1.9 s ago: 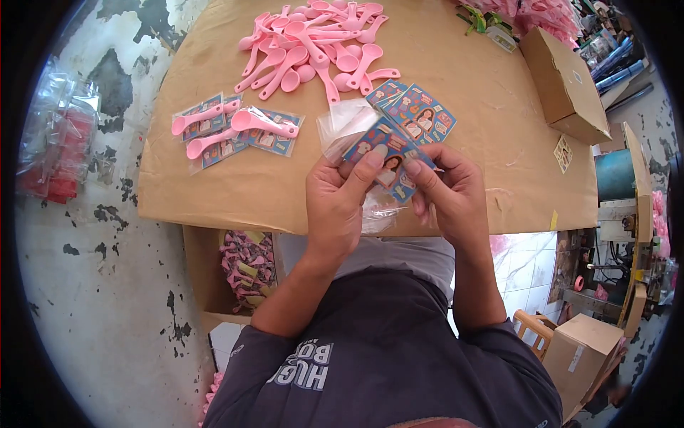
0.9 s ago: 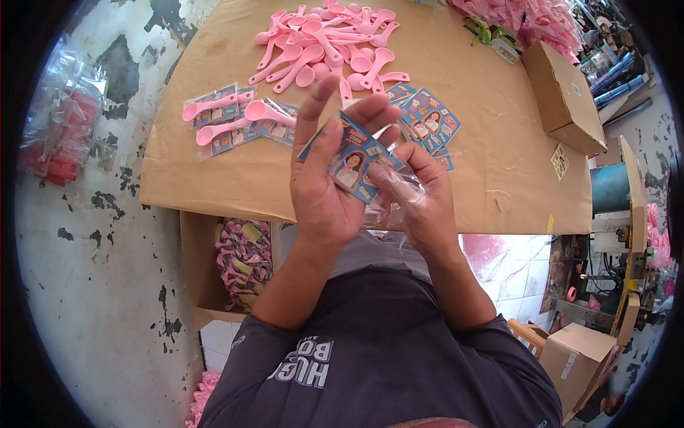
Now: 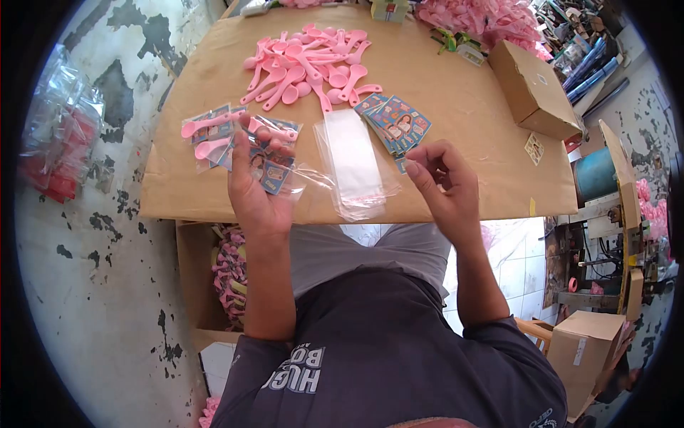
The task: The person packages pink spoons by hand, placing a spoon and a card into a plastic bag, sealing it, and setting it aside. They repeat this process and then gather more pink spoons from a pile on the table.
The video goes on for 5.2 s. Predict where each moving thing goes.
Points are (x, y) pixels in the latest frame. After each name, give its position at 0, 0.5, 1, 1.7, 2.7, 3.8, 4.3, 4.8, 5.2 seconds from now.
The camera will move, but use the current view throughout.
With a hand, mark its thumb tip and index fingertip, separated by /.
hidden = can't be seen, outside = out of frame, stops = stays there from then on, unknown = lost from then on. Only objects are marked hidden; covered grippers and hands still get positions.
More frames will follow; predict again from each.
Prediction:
blue picture card in clear plastic bag: (271, 165) (235, 181) (238, 146) (232, 140) (244, 164) stops
left hand: (236, 132)/(246, 113) (211, 150)/(217, 133) (229, 131)/(244, 125) (215, 136)/(237, 129) (226, 129)/(244, 118) (223, 134)/(237, 118) (224, 134)/(239, 119) stops
right hand: (409, 164)/(413, 156) (446, 127)/(451, 126) (446, 120)/(454, 128) (447, 124)/(454, 130) stops

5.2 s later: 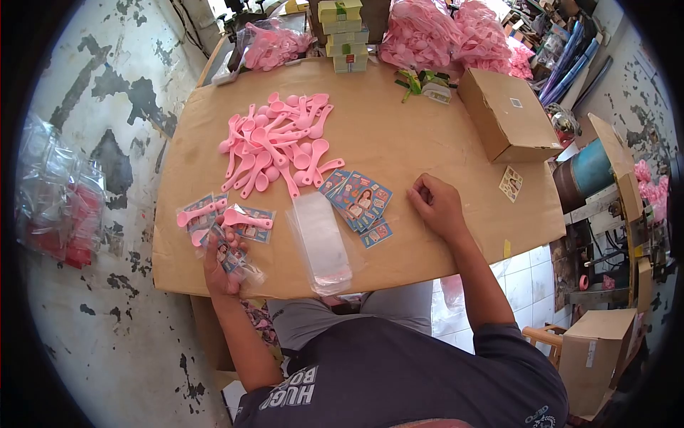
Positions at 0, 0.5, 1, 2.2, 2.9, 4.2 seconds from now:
right hand: (412, 189)/(420, 191) (409, 194)/(416, 192) (427, 102)/(425, 89) (418, 171)/(424, 135) (406, 236)/(410, 203) (349, 76)/(350, 68)

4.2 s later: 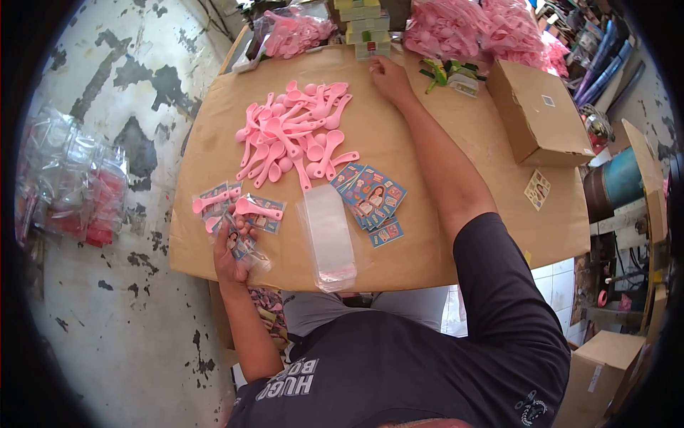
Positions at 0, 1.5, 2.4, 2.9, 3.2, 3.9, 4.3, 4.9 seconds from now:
right hand: (369, 65)/(371, 57) (328, 114)/(315, 89) (334, 95)/(343, 98) (346, 69)/(361, 93) (357, 59)/(365, 86) stops

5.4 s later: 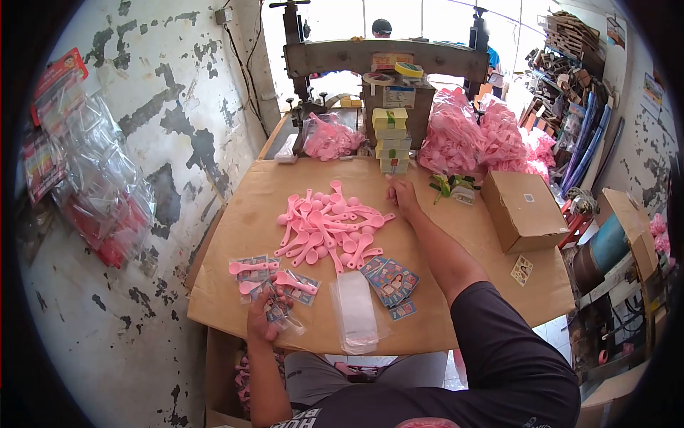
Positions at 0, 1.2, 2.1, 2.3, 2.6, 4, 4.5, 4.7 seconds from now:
right hand: (388, 173)/(391, 190) (400, 166)/(407, 185) (400, 166)/(407, 185) unknown

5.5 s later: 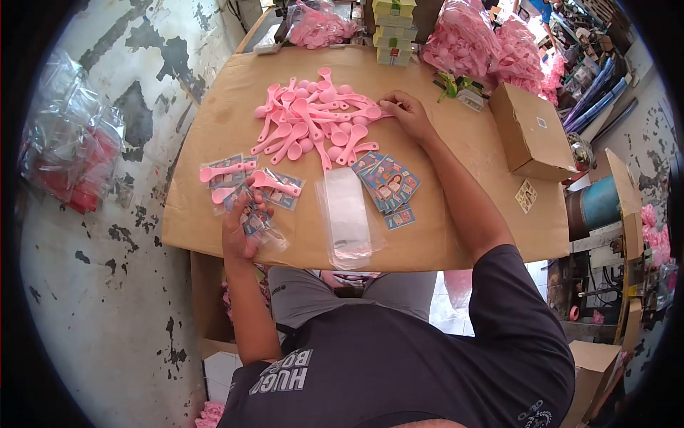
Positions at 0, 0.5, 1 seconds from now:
pink plastic spoon: (377, 113) (387, 107) (399, 93)
right hand: (383, 103)/(377, 98) (380, 109)/(383, 101) (406, 91)/(409, 88)

